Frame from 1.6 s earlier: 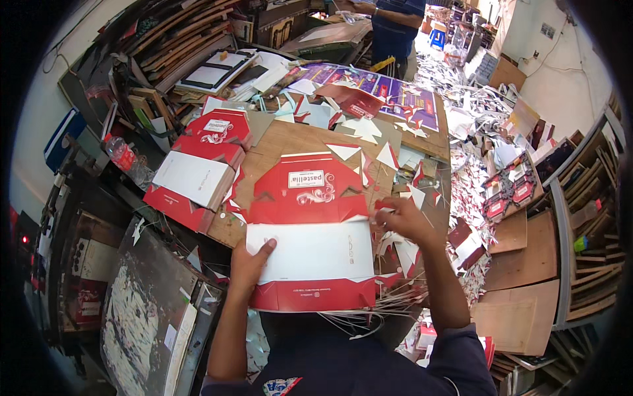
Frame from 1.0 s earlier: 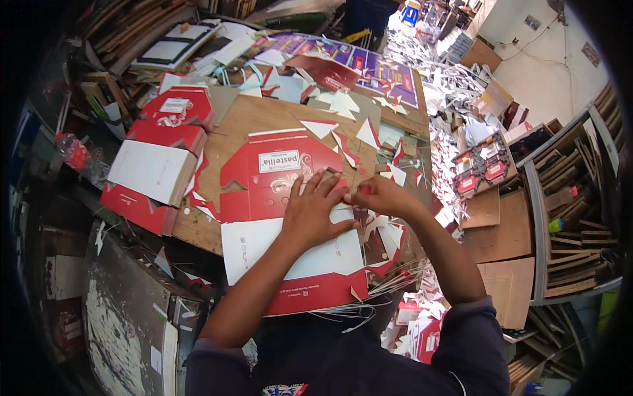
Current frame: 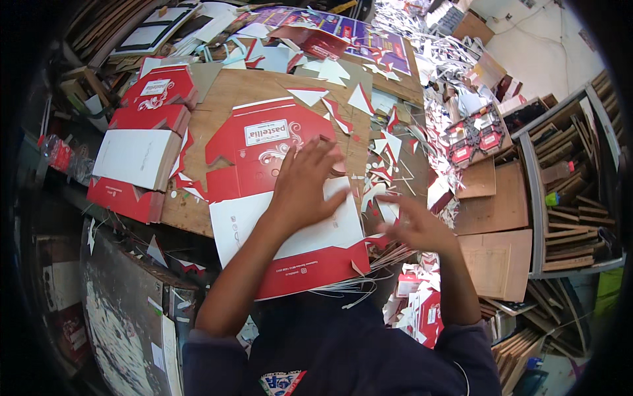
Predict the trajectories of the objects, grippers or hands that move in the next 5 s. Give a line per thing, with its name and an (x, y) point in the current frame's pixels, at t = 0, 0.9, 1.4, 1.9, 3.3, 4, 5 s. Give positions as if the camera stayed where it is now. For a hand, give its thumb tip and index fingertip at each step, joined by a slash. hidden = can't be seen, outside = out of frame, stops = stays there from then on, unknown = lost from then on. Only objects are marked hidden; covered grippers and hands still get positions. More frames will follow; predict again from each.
stack of red and white box blanks: (280, 196) (283, 195) (270, 196) (293, 193) (324, 137) (306, 188) (324, 187)
red and white cardboard corner offcut: (360, 257) (346, 266) hidden hidden hidden hidden hidden
left hand: (345, 195)/(340, 161) (359, 258)/(358, 204) (334, 238)/(312, 191) (259, 248)/(230, 227) (197, 171)/(183, 147) (357, 81)/(329, 93) (363, 73)/(340, 98)
right hand: (389, 221)/(387, 193) (369, 232)/(370, 220) (479, 167)/(455, 161) (367, 221)/(365, 217) (425, 153)/(420, 131) (376, 137)/(381, 143) (412, 191)/(393, 191)

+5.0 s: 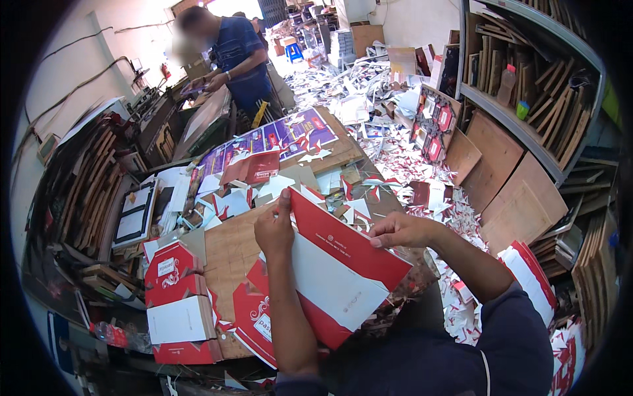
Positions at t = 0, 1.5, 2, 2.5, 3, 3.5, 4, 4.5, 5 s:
stack of red and white box blanks: (315, 282) (308, 284) (313, 285) (303, 284) (264, 219) (267, 257) (268, 251) (270, 256) (266, 259)
left hand: (287, 191)/(291, 212) (281, 196)/(292, 218) (277, 196)/(282, 222) (265, 192)/(269, 215) (184, 277)/(200, 254) (207, 271)/(193, 256) (206, 256)/(206, 249) (198, 261)/(209, 251) (201, 259)/(211, 252)
right hand: (373, 245)/(366, 251) (410, 208)/(415, 222) (512, 175)/(507, 188) (353, 284)/(346, 277) (229, 186)/(233, 173) (235, 251)/(233, 230) (185, 257)/(204, 230) (183, 252)/(194, 244) (184, 257)/(185, 244)

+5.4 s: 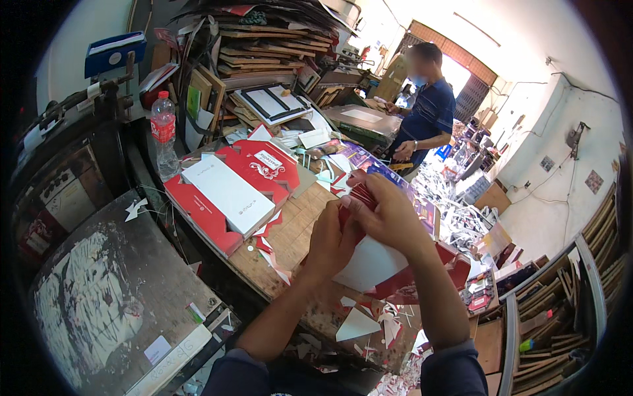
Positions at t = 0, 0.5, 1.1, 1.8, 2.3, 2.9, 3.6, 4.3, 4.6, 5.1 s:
stack of red and white box blanks: (394, 257) (389, 260) (388, 261) (391, 262) (389, 263) (383, 265) (375, 258) (398, 260) (391, 249) (394, 254)
left hand: (356, 215)/(348, 206) (351, 212)/(348, 206) (350, 219)/(348, 215) (349, 220)/(348, 218) (344, 220)/(347, 219) (351, 223)/(349, 218) (356, 216)/(351, 211) (341, 214)/(334, 216) (339, 208)/(332, 215) (344, 212)/(339, 212)
right hand: (348, 202)/(356, 191) (351, 202)/(354, 191) (354, 205)/(356, 199) (353, 204)/(356, 201) (344, 207)/(357, 200) (349, 209)/(363, 211) (372, 199)/(372, 196) (379, 232)/(365, 244) (402, 279)/(405, 276) (456, 276)/(475, 250)

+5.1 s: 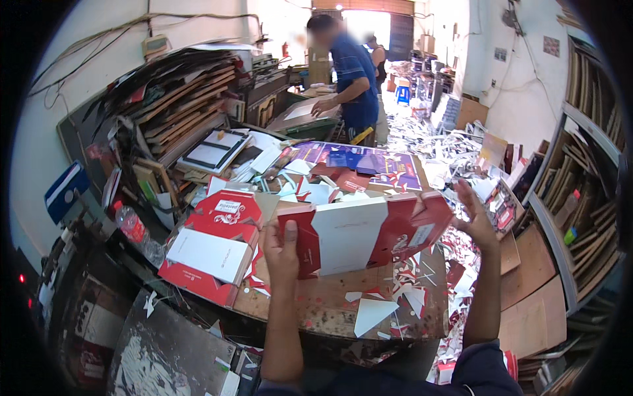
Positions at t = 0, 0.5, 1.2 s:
stack of red and white box blanks: (368, 234) (369, 243) (367, 261)
left hand: (297, 221)/(298, 222) (305, 234)/(288, 218) (291, 255)/(275, 233)
right hand: (452, 220)/(463, 182) (432, 240)/(443, 222) (431, 266)/(441, 246)

